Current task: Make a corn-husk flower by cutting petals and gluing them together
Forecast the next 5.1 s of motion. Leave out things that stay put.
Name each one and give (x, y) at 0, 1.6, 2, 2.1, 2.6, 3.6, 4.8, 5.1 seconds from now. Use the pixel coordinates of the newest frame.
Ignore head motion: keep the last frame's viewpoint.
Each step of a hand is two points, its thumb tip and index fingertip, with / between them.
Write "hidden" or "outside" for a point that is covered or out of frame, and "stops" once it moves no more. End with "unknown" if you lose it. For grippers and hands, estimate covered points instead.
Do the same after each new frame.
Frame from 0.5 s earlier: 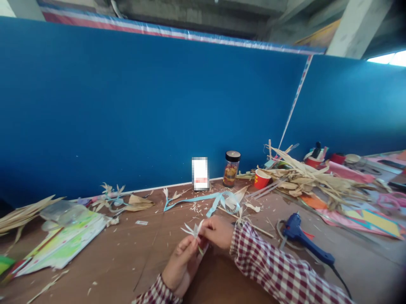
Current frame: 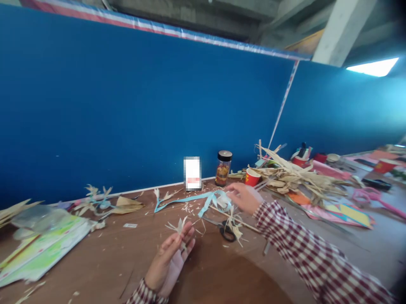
pale corn-husk flower: (181, 231) hidden hidden (185, 228) (171, 225) (181, 224) (177, 224) (177, 224)
light blue husk piece: hidden hidden (256, 161) (235, 167) (192, 224) (192, 232) (190, 228) (190, 227)
right hand: (230, 191)/(229, 189) (262, 163)/(261, 164) (260, 157)/(259, 157) (241, 165)/(238, 163) (201, 221)/(197, 222) (190, 232)/(190, 233) (193, 225)/(192, 228) (196, 221)/(197, 223)

